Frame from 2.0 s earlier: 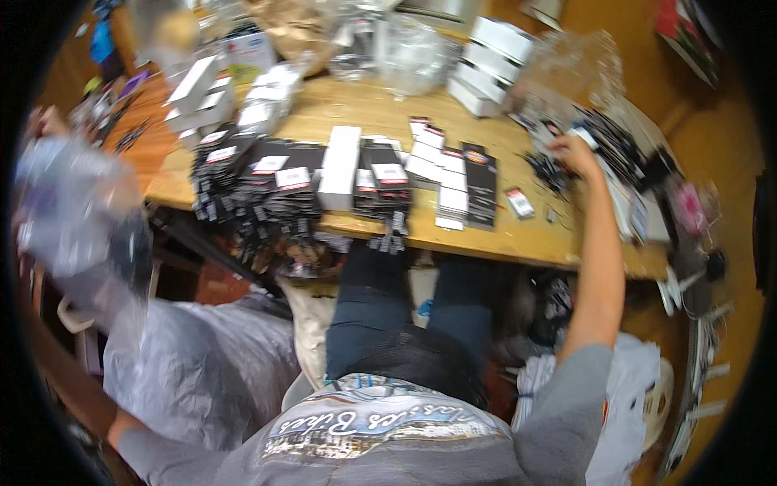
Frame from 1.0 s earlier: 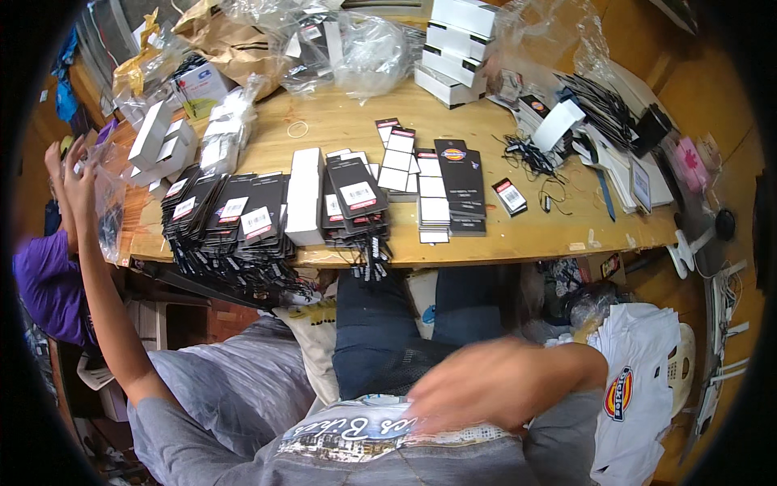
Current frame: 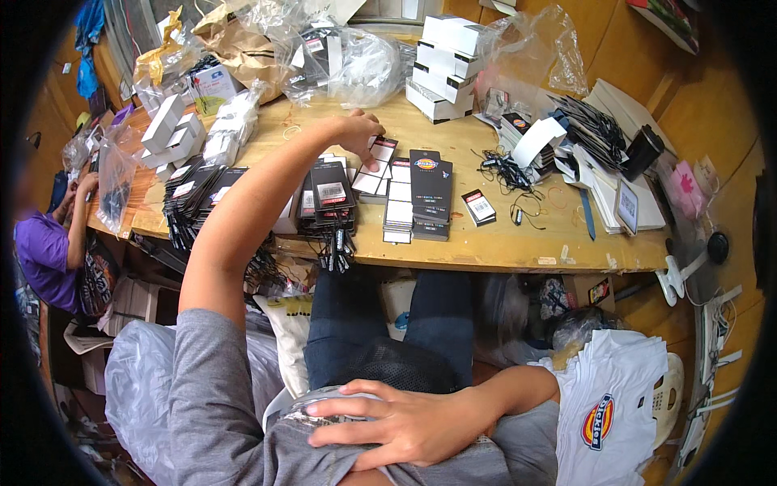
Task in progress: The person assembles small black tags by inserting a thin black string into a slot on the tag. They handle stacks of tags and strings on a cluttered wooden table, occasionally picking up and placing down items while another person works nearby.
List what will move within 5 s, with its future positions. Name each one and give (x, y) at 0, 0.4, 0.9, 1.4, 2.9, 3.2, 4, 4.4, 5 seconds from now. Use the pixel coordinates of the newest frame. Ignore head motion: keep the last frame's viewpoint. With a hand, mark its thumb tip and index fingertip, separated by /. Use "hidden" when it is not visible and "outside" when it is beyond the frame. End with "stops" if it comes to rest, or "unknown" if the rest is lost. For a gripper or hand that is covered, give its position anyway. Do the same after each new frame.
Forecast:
long white paneled tag: (374, 166) (379, 149) (345, 193) (394, 253) hidden hidden hidden hidden hidden
black Dickies logo tag: (427, 185) (427, 185) (433, 178) (427, 243) (425, 303) (417, 305) (431, 278) (473, 270) (424, 315)
small barcode tag: (480, 208) (480, 208) (480, 208) hidden (434, 286) (427, 292) (439, 286) (480, 279) (429, 312)
thin black string with seal: (518, 215) (518, 215) (518, 215) (518, 215) (518, 215) (518, 215) (546, 165) (473, 231) (526, 249)
left hand: (368, 172)/(380, 132) (380, 121)/(379, 108) (341, 154)/(345, 146) (393, 222)/(392, 218) (411, 274)/(423, 271) (422, 287)/(424, 274) (432, 284)/(439, 275) (468, 277)/(470, 271) (421, 304)/(424, 301)
right hand: (380, 465)/(363, 459) (449, 264)/(430, 260) (435, 170)/(441, 143) (444, 219)/(446, 201) (441, 278)/(449, 269) (500, 226)/(498, 228) (566, 158)/(556, 147) (499, 208)/(476, 205) (624, 186)/(607, 159)

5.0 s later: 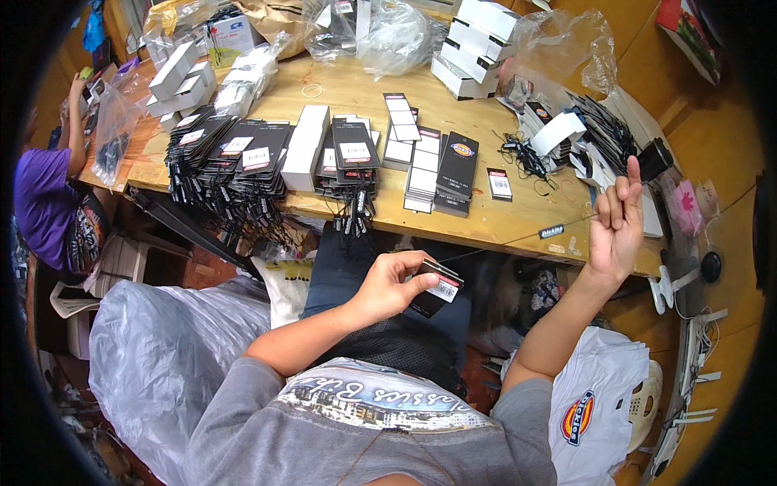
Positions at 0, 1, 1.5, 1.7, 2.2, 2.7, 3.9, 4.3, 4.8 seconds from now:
long white paneled tag: hidden hidden (384, 233) (386, 243) (391, 243) (396, 244) hidden (395, 261) hidden
black Dickies logo tag: (435, 289) (414, 247) (415, 245) (419, 244) (423, 247) (411, 263) (373, 285) (407, 262) hidden
small barcode tag: (443, 286) (427, 240) (441, 238) (431, 245) (430, 244) (418, 256) (387, 265) hidden hidden
thin black string with seal: (551, 231) (437, 267) hidden hidden hidden hidden (401, 275) (455, 272) (442, 266)
left hand: (437, 276)/(439, 274) (420, 249)/(412, 232) (404, 245)/(398, 230) (406, 246)/(397, 236) (414, 256)/(416, 237) (398, 242)/(402, 225) (375, 240)/(374, 238) (363, 258)/(358, 254) (416, 272)/(421, 263)
right hand: (644, 187)/(630, 160) (440, 247)/(446, 246) (456, 237)/(465, 234) (443, 244)/(453, 239) (437, 248)/(448, 241) (426, 256)/(437, 250) (412, 287)/(418, 277) (451, 278)/(445, 268) (453, 264)/(448, 257)

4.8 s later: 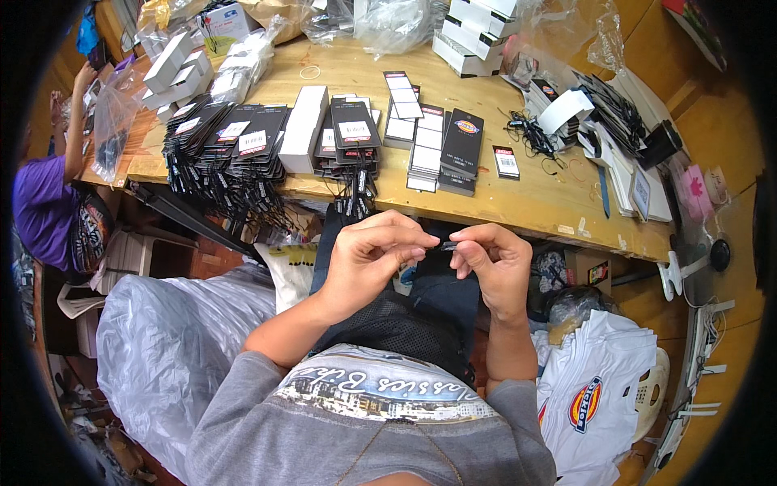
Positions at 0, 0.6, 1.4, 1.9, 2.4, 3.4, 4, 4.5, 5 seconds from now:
long white paneled tag: hidden hidden (460, 314) (445, 305) hidden hidden hidden hidden hidden
black Dickies logo tag: hidden hidden (488, 284) (472, 278) (391, 101) (338, 133) stops
small barcode tag: hidden hidden (501, 269) (485, 263) (396, 104) (333, 145) stops
thin black string with seal: (447, 247) (441, 253) (508, 221) (504, 219) (432, 176) hidden hidden hidden hidden
long white paneled tag: (403, 95) (403, 95) (403, 95) (403, 95) (404, 97) (405, 99) (430, 127) (430, 215) (442, 233)
black Dickies logo tag: (461, 142) (461, 142) (461, 142) (461, 142) (461, 142) (463, 141) (462, 105) (454, 165) (461, 197)
small barcode tag: (505, 162) (505, 162) (505, 162) (505, 162) (505, 162) (505, 162) (505, 162) (504, 161) (472, 183)
left hand: (421, 254)/(426, 244) (425, 259)/(421, 248) (505, 263)/(509, 254) (489, 262)/(492, 252) (391, 98)/(423, 107) (401, 108)/(381, 74) (462, 59)/(458, 59) (453, 128)/(459, 129) (459, 176)/(461, 171)
right hand: (460, 245)/(454, 237) (452, 250)/(448, 247) (514, 208)/(520, 210) (505, 206)/(512, 207) (445, 193)/(445, 183) (472, 141)/(480, 113) (491, 79)/(499, 74) (505, 163)/(510, 142) (484, 178)/(495, 170)

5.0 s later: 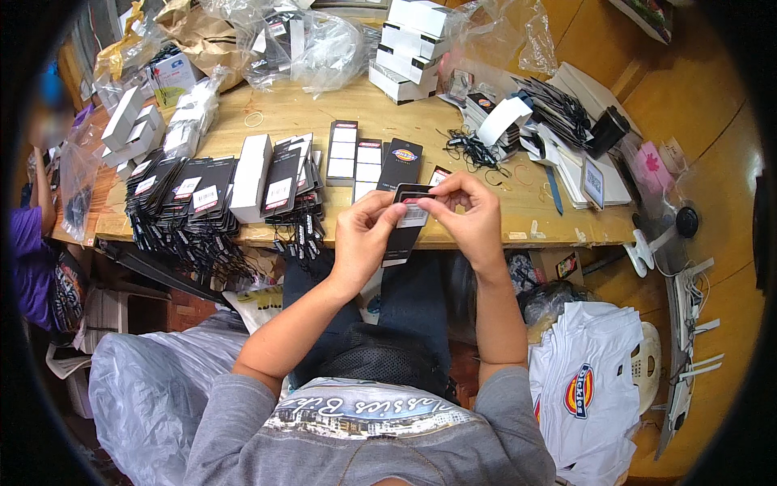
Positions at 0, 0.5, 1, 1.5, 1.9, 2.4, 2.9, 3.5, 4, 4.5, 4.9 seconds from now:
long white paneled tag: (393, 261) (393, 277) hidden hidden hidden (321, 242) hidden hidden hidden hidden hidden
black Dickies logo tag: (406, 225) (399, 241) (438, 216) (450, 224) (406, 289) (350, 257) (346, 256) (361, 251) (360, 256) (362, 259) (354, 267)
small barcode tag: (414, 210) (397, 231) (439, 214) (450, 225) (412, 289) (359, 248) (359, 250) (367, 249) (366, 255) (366, 251) (359, 256)
thin black string with seal: hidden (459, 138) (493, 95) (459, 165) (477, 228) (384, 245) hidden hidden hidden hidden hidden
left hand: (400, 206)/(403, 200) (392, 225)/(395, 214) (429, 202)/(438, 193) (438, 219)/(439, 212) (406, 278)/(406, 277) (355, 243)/(340, 233) (359, 256)/(341, 246) (351, 267)/(353, 244) (345, 273)/(341, 251) (334, 268)/(345, 246) (338, 271)/(336, 256)
right hand: (425, 203)/(434, 194) (458, 135)/(460, 131) (502, 88)/(494, 73) (491, 139)/(477, 119) (577, 157)/(581, 134) (390, 251)/(397, 246) (378, 256)/(385, 256) (376, 246)/(388, 245) (373, 262)/(383, 255) (371, 262)/(380, 257) (364, 270)/(372, 263)

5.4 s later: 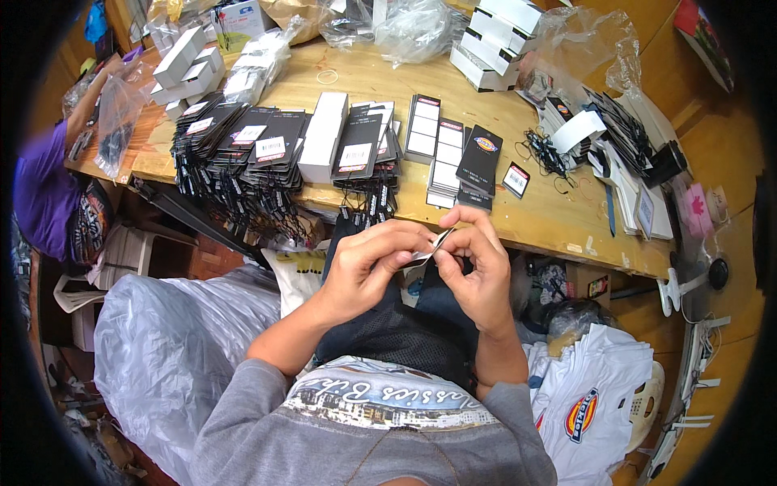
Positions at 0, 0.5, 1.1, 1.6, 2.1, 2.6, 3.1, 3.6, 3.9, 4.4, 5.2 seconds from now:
long white paneled tag: hidden hidden hidden (411, 271) hidden hidden hidden hidden hidden (471, 332) hidden
black Dickies logo tag: (427, 252) (394, 264) (410, 294) (419, 273) (441, 256) (435, 261) (460, 267) (484, 274) (497, 277) (482, 294) (453, 104)
small barcode tag: (438, 241) (400, 252) hidden hidden hidden hidden hidden hidden (496, 273) (483, 274) (459, 101)
thin black string with seal: hidden (425, 256) (439, 264) (452, 273) (464, 268) (456, 266) (460, 272) (476, 281) (516, 262) (505, 230) (472, 176)
left hand: (410, 252)/(421, 245) (398, 249)/(395, 247) (416, 274)/(413, 273) (379, 241)/(381, 230) (425, 263)/(426, 253) (436, 266)/(422, 254) (442, 271)/(431, 261) (462, 281)/(459, 268) (494, 296)/(490, 234) (497, 266)/(498, 266) (444, 93)/(464, 92)
right hand: (437, 256)/(442, 252) (444, 267)/(446, 258) (431, 284)/(435, 269) (469, 275)/(461, 266) (471, 263)/(470, 255) (467, 261)/(465, 253) (470, 264)/(469, 260) (483, 274)/(483, 272) (527, 256)/(525, 255) (510, 217)/(515, 221) (485, 190)/(489, 178)

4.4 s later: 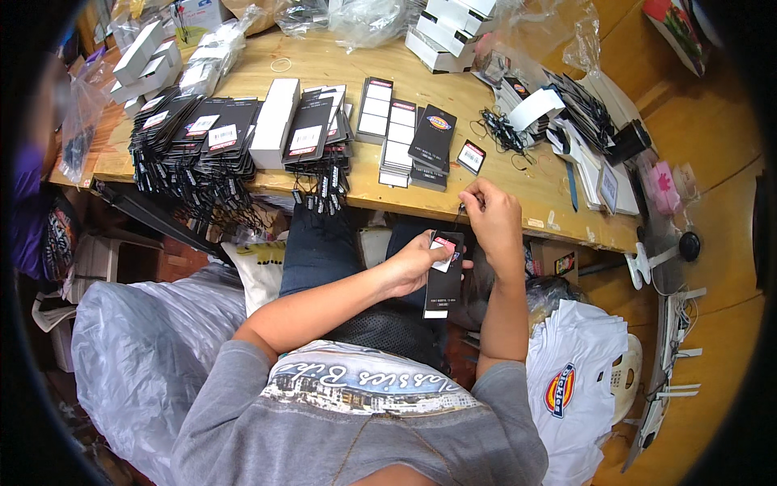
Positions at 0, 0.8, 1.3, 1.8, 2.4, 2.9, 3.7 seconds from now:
black Dickies logo tag: (443, 273) (400, 81) (314, 127) stops
small barcode tag: (442, 253) (405, 77) (311, 134) stops
thin black string with seal: (463, 208) (421, 151) hidden hidden hidden hidden hidden
long white paneled tag: (375, 107) (375, 107) (375, 107) (375, 107) (375, 107) (376, 107) (381, 87)
black Dickies logo tag: (432, 136) (432, 136) (432, 136) (432, 136) (432, 136) (430, 138) (435, 120)
left hand: (457, 244)/(458, 244) (392, 71)/(412, 69) (356, 101)/(388, 98) (404, 102)/(425, 95) (391, 102)/(384, 74) (365, 118)/(374, 77) (374, 69)/(375, 54)
right hand: (466, 194)/(472, 198) (433, 163)/(438, 151) outside/(604, 483) outside (612, 213)/(604, 199) (435, 147)/(446, 108) (454, 95)/(454, 82)

